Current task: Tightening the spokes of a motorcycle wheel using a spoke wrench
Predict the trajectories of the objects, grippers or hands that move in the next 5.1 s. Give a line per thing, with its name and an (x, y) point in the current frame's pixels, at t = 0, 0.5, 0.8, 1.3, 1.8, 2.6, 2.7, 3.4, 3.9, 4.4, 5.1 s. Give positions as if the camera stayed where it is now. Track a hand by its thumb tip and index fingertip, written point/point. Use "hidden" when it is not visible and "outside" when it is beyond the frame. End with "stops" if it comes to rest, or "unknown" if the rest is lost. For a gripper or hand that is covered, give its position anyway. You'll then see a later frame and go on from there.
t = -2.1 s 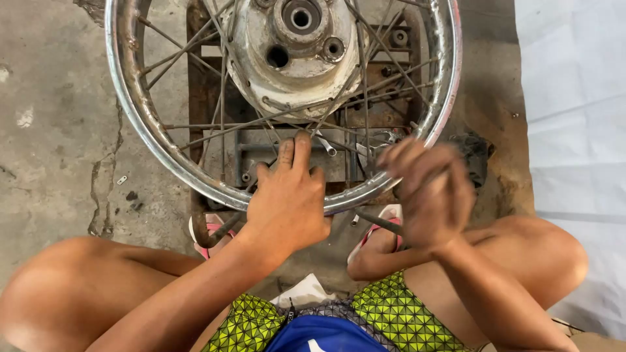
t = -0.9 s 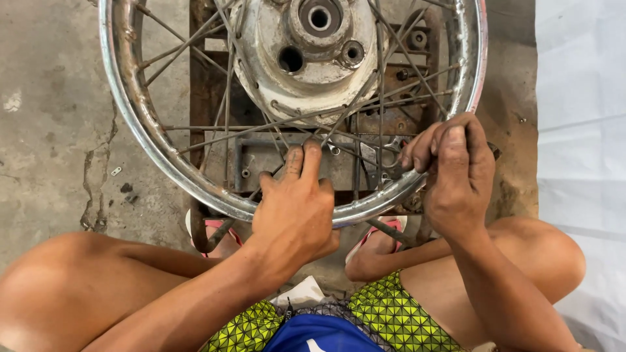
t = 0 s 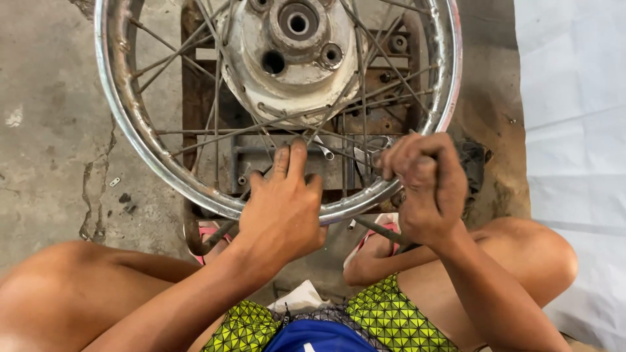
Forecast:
dark metal spoke wrench: (403, 153) (406, 150) (408, 145) (407, 145) (409, 146) (403, 150) (398, 159) (390, 174) (384, 185) (361, 194) (385, 173)
right hand: (428, 160)/(405, 167) (471, 100)/(446, 115) (469, 85)/(445, 107) (432, 82)/(434, 82) (430, 90)/(438, 97) (433, 109)/(415, 121) (430, 126)/(412, 132) (367, 196)/(358, 199) (360, 172)/(373, 200) (331, 191)/(376, 210) (404, 77)/(415, 128)

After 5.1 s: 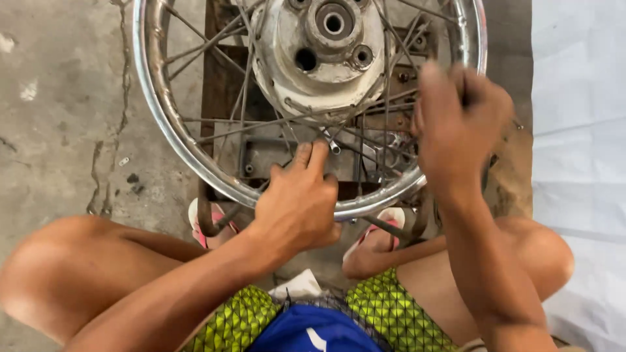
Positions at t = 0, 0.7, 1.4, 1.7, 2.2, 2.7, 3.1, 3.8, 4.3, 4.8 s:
dark metal spoke wrench: (403, 165) (426, 147) (416, 142) (417, 153) (426, 150) (437, 148) (422, 145) (434, 144) (436, 137) (426, 134)
left hand: (330, 216)/(316, 190) (327, 214)/(315, 183) (329, 213)/(318, 186) (328, 213)/(319, 185) (321, 190)/(315, 183) (325, 214)/(315, 184) (328, 218)/(316, 186) (328, 215)/(316, 187) stops
right hand: (428, 71)/(436, 121) (479, 87)/(493, 122) (441, 77)/(461, 111) (443, 108)/(470, 130) (330, 230)/(362, 244) (499, 90)/(500, 135) (460, 70)/(475, 111) (439, 136)/(455, 87) (451, 118)/(460, 90) (433, 116)/(456, 91)

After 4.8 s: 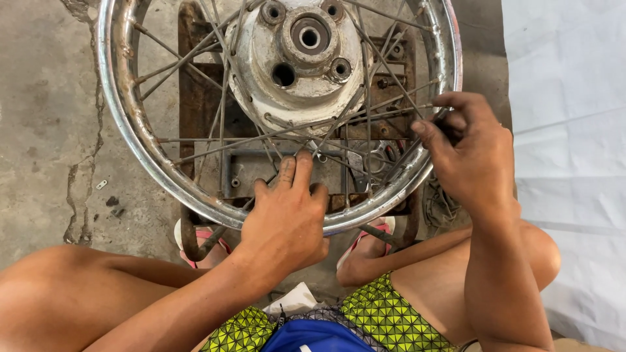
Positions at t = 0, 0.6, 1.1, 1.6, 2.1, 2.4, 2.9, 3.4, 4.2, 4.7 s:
dark metal spoke wrench: (413, 147) (376, 211) (418, 161) (412, 152) (404, 178) (391, 201) (410, 198) (418, 154) (413, 148) (395, 204)
right hand: (420, 128)/(441, 103) (371, 252)/(367, 240) (440, 154)/(454, 132) (435, 129)/(441, 114) (419, 192)/(429, 170) (397, 232)/(406, 211) (407, 215)/(426, 196) (444, 135)/(453, 121) (435, 119)/(439, 106) (402, 237)/(402, 214)

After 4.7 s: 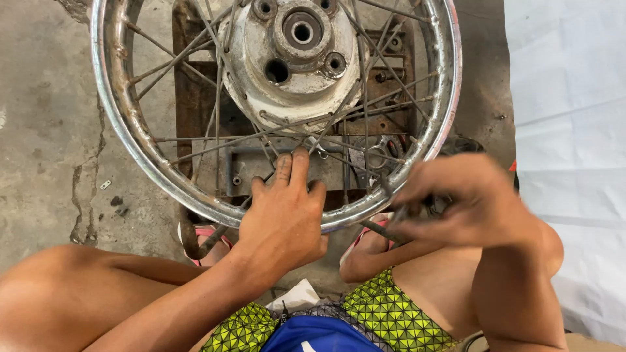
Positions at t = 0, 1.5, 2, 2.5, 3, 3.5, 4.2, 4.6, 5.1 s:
dark metal spoke wrench: (393, 198) (409, 139) (385, 199) (422, 144) (416, 143) (417, 143) (417, 141) (416, 140) (408, 156)
right hand: (401, 230)/(401, 207) (425, 113)/(429, 102) (382, 226)/(388, 204) (446, 127)/(454, 112) (441, 123)/(446, 109) (444, 120)/(446, 107) (444, 118)/(446, 105) (435, 115)/(438, 98) (421, 150)/(428, 132)

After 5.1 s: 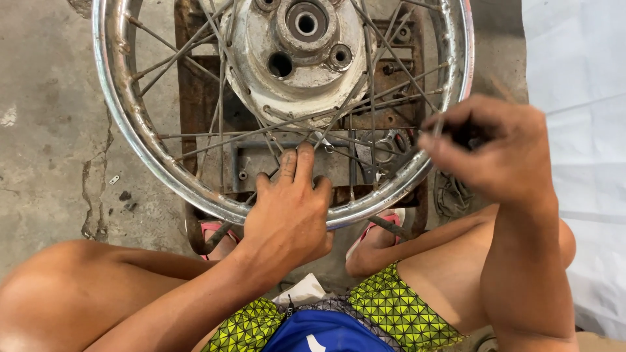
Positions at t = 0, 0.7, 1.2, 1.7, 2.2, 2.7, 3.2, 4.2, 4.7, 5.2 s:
dark metal spoke wrench: (413, 152) (426, 141) (423, 139) (414, 143) (407, 181) (425, 137) (419, 136) (429, 152) (425, 141) (418, 138)
right hand: (427, 145)/(434, 126) (452, 129)/(460, 112) (446, 119)/(451, 104) (426, 124)/(434, 120) (412, 187)/(417, 168) (451, 108)/(451, 97) (437, 102)/(441, 93) (450, 139)/(453, 127) (451, 117)/(453, 113) (433, 113)/(436, 113)

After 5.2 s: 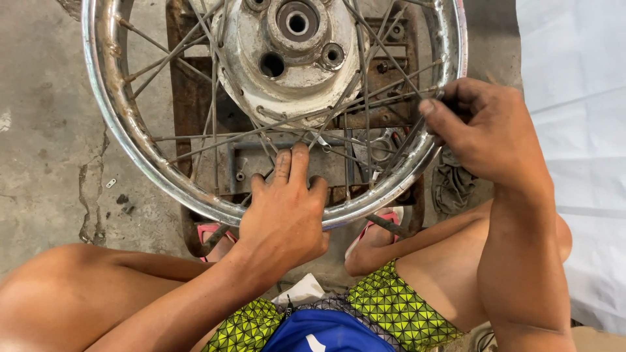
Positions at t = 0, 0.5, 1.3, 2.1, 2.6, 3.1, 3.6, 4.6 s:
dark metal spoke wrench: (412, 135) (390, 187) (422, 144) (416, 131) (411, 133) (379, 195) (422, 134) (419, 128)
right hand: (427, 109)/(430, 110) (388, 218)/(391, 198) (444, 127)/(449, 114) (437, 102)/(436, 97) (429, 103)/(431, 102) (377, 229)/(375, 213) (440, 114)/(444, 107) (436, 100)/(434, 105)

